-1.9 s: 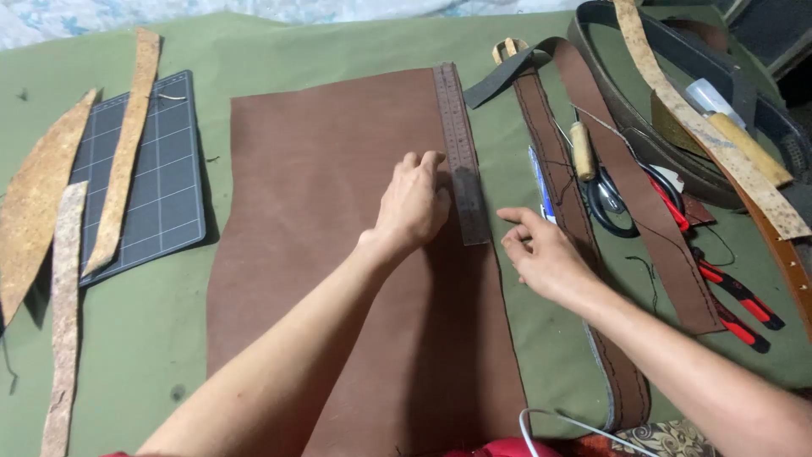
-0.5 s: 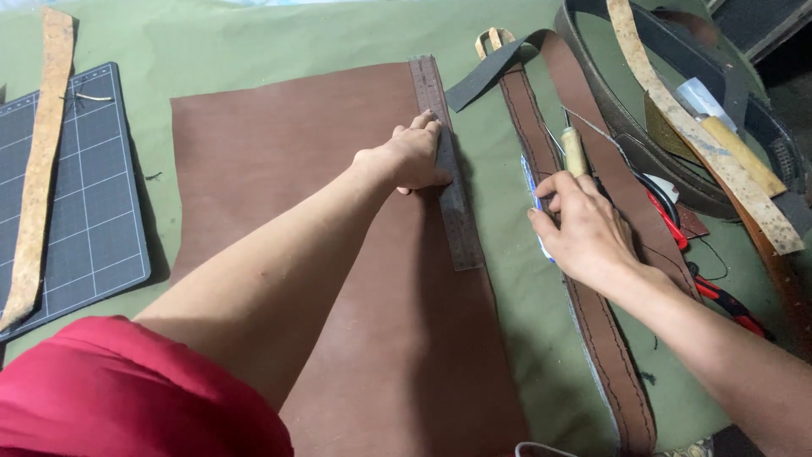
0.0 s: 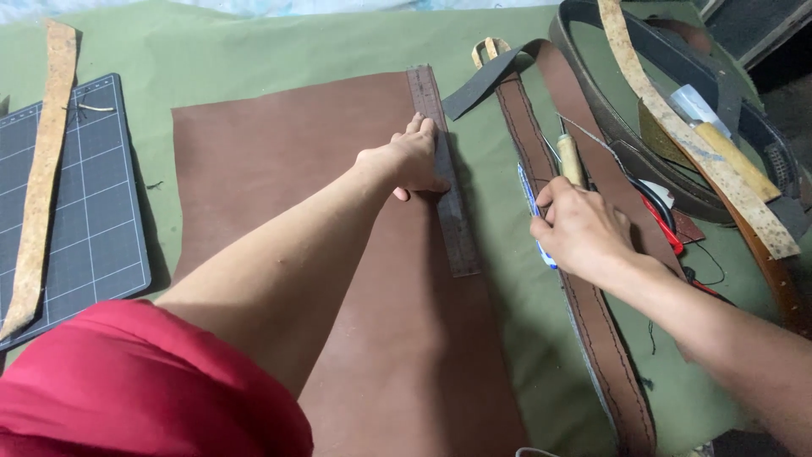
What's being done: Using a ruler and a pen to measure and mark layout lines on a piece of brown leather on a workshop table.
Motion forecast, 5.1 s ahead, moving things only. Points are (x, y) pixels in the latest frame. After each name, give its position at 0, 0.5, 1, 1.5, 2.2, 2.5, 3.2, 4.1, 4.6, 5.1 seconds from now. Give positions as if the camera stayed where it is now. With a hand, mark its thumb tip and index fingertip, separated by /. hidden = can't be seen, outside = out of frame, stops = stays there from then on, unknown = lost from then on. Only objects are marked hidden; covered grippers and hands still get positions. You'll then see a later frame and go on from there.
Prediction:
blue and white pen: (534, 213) (527, 64) (513, 58) (477, 83) (482, 33) (452, 62) (484, 42) (453, 53) stops
brown leather strip with grey underside: (596, 155) (600, 168) (602, 173) (601, 173) (600, 168) (605, 174) stops
stitched brown belt with buckle: (585, 302) (585, 302) (562, 228) stops
left hand: (445, 200)/(424, 140) (446, 190)/(429, 124) (446, 188)/(430, 141) (444, 188)/(430, 141) (452, 193)/(427, 127) (451, 194)/(430, 115) (455, 194)/(426, 109) stops
right hand: (537, 222)/(543, 206) (539, 91)/(532, 70) (544, 76)/(514, 53) (509, 96)/(489, 83) (515, 53)/(503, 59) (463, 66)/(458, 68) (462, 55)/(461, 62) (455, 53)/(443, 50) (448, 58)/(441, 54) (447, 52)/(442, 52)

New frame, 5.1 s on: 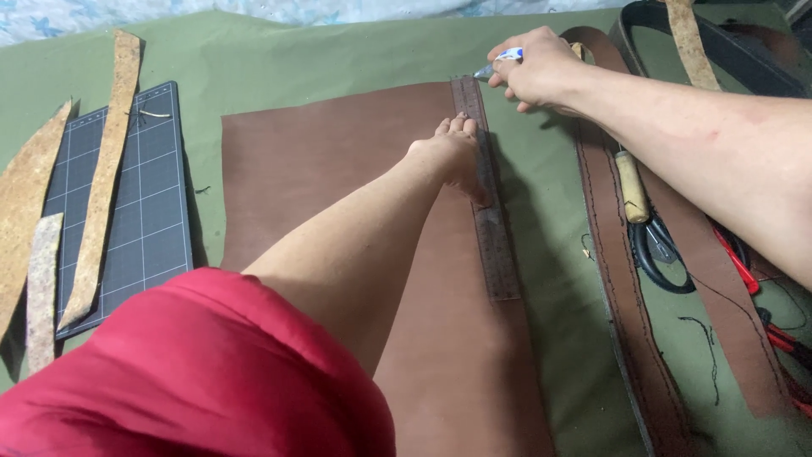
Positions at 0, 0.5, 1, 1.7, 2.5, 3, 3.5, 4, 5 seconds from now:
blue and white pen: (499, 62) (498, 62) (500, 63) (501, 72) (499, 67) (498, 69) (503, 82) (511, 115) (514, 80)
right hand: (496, 62)/(490, 61) (497, 63)/(488, 63) (498, 62)/(491, 62) (499, 71)/(492, 75) (500, 69)/(490, 65) (496, 73)/(488, 64) (500, 83)/(492, 82) (508, 115)/(497, 116) (512, 79)/(503, 80)

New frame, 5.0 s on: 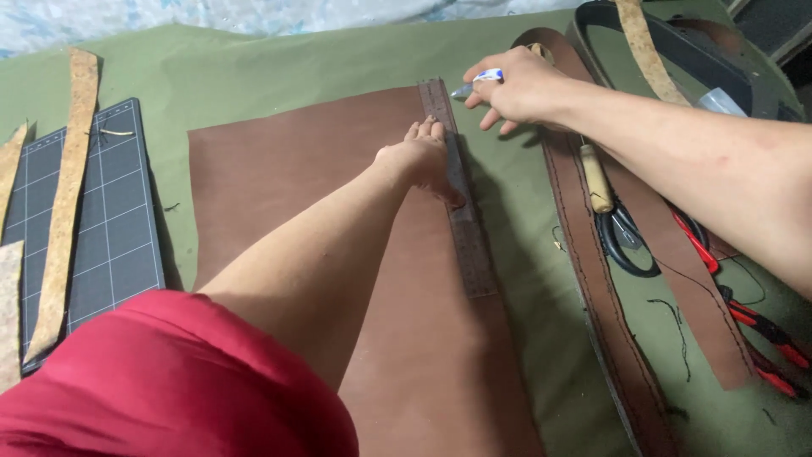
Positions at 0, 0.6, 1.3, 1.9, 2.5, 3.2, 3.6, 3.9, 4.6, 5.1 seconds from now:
blue and white pen: (477, 83) (474, 93) (508, 180) (581, 227) (575, 239) (517, 286) (570, 180) (501, 142) (483, 141) (479, 141)
left hand: (467, 208)/(435, 120) (468, 207)/(434, 121) (461, 225)/(428, 134) (464, 224)/(429, 134) (458, 207)/(446, 162) (466, 234)/(450, 174) stops
right hand: (475, 82)/(467, 83) (470, 93)/(463, 97) (511, 186)/(497, 181) (495, 244)/(475, 228) (491, 251)/(473, 229) (532, 298)/(507, 270) (555, 90)/(531, 142) (488, 124)/(481, 140) (478, 133)/(470, 131) (475, 131)/(468, 129)

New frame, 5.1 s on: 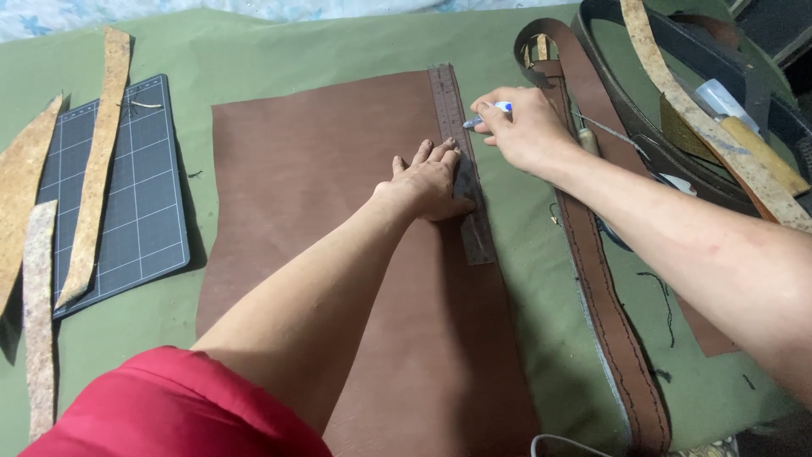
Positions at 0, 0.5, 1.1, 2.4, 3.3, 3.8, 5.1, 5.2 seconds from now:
blue and white pen: (487, 116) (494, 133) (516, 192) (593, 255) (506, 257) (507, 261) (510, 192) (509, 187)
left hand: (474, 207)/(455, 152) (476, 208)/(456, 154) (476, 209)/(457, 154) (477, 210)/(459, 151) (494, 268)/(466, 174) (487, 272)/(462, 178) stops
right hand: (484, 105)/(477, 105) (490, 123)/(484, 127) (514, 180)/(506, 182) (502, 252)/(489, 236) (511, 265)/(491, 234) (516, 271)/(498, 234) (501, 178)/(500, 192) (498, 174)/(496, 188)

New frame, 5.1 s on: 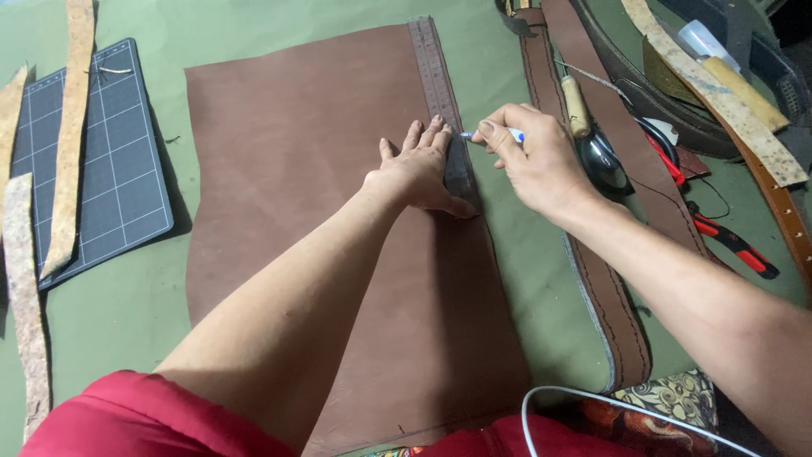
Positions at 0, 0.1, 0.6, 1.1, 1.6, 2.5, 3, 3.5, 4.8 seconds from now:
blue and white pen: (492, 135) (491, 129) (492, 131) (506, 171) (518, 206) (491, 134) (493, 144) (509, 189) (517, 203)
right hand: (482, 119)/(482, 137) (479, 116)/(478, 133) (479, 112)/(477, 135) (497, 155)/(494, 178) (514, 193)/(504, 215) (492, 132)/(481, 139) (489, 140)/(480, 149) (507, 186)/(496, 195) (516, 198)/(503, 204)

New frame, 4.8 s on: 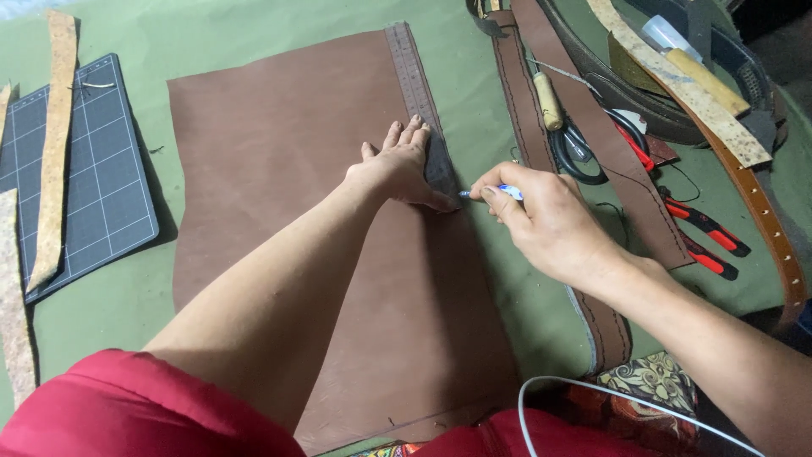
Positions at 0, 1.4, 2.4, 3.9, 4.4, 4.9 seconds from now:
blue and white pen: (491, 193) (491, 206) hidden (573, 224) (574, 224) (584, 223)
clear plastic ruler: (422, 117) (424, 123) (458, 104) (487, 62) stops
large brown leather sheet: (331, 221) (331, 221) (331, 221) (322, 240) (320, 198) (318, 142)
left hand: (457, 216)/(426, 129) (369, 195)/(374, 188) (395, 264)/(377, 223) (336, 86)/(313, 75) unknown
right hand: (489, 188)/(477, 195) (476, 206)/(472, 199) (509, 165)/(522, 177) (462, 204)/(462, 157) (462, 202)/(466, 152) (467, 202)/(470, 154)

